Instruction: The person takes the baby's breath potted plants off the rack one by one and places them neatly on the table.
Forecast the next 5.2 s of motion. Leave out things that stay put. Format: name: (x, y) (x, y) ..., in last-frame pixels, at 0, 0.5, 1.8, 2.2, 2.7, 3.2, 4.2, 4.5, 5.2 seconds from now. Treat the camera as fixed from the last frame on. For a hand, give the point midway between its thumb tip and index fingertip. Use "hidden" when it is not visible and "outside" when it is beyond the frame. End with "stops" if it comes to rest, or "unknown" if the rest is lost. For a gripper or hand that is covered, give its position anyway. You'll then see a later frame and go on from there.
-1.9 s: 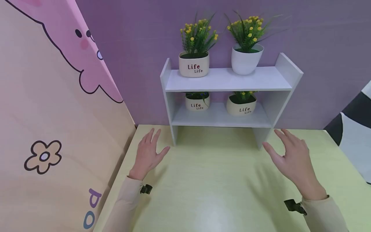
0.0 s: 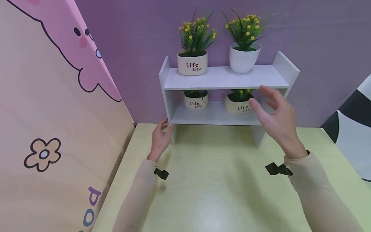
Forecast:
right hand: (260, 95) (251, 86) (234, 63) (229, 60) (221, 62) unknown

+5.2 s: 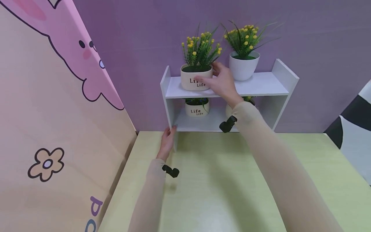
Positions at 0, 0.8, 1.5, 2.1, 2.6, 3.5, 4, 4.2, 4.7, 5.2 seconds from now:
yellow-flowered plant in cream oval "Life" pot: (197, 74) (197, 78) (197, 83) (193, 90) (190, 97) (188, 109) (187, 118) (186, 119) (184, 129) (186, 136)
right hand: (209, 71) (211, 74) (211, 80) (207, 86) (203, 93) (201, 105) (200, 113) (199, 115) (197, 124) (198, 132)

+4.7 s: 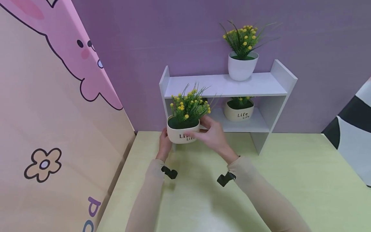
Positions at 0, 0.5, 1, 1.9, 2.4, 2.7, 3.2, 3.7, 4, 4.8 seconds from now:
yellow-flowered plant in cream oval "Life" pot: (183, 129) (184, 136) (184, 141) (184, 146) (185, 150) (184, 154) (185, 158) (186, 161) (186, 163) (185, 169)
right hand: (196, 124) (197, 132) (197, 136) (196, 140) (196, 145) (197, 149) (196, 152) (197, 156) (197, 158) (196, 162)

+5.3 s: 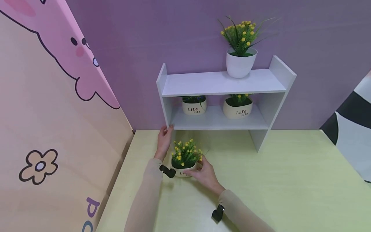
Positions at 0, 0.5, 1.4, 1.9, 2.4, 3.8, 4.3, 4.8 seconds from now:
right hand: (195, 160) (196, 161) (202, 157) (204, 150) (208, 143) (223, 109) (231, 98) (238, 88)

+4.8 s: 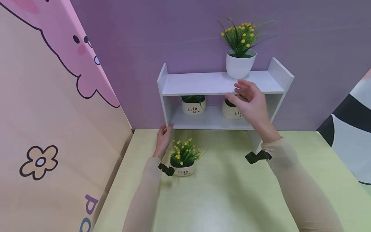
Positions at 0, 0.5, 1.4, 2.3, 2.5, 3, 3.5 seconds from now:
right hand: (237, 88) (246, 78) (253, 67) (253, 60) stops

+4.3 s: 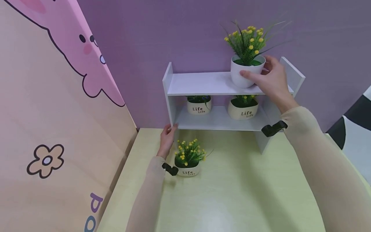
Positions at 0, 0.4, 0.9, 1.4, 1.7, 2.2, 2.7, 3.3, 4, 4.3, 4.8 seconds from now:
yellow-flowered plant in round white pot: (248, 67) (246, 71) (247, 75) (247, 80) (246, 85) (241, 96) (238, 109) (229, 133) (227, 144) (225, 147) (224, 149)
right hand: (257, 65) (254, 68) (255, 72) (254, 78) (253, 82) (250, 93) (245, 105) (238, 128) (236, 139) (234, 142) (234, 144)

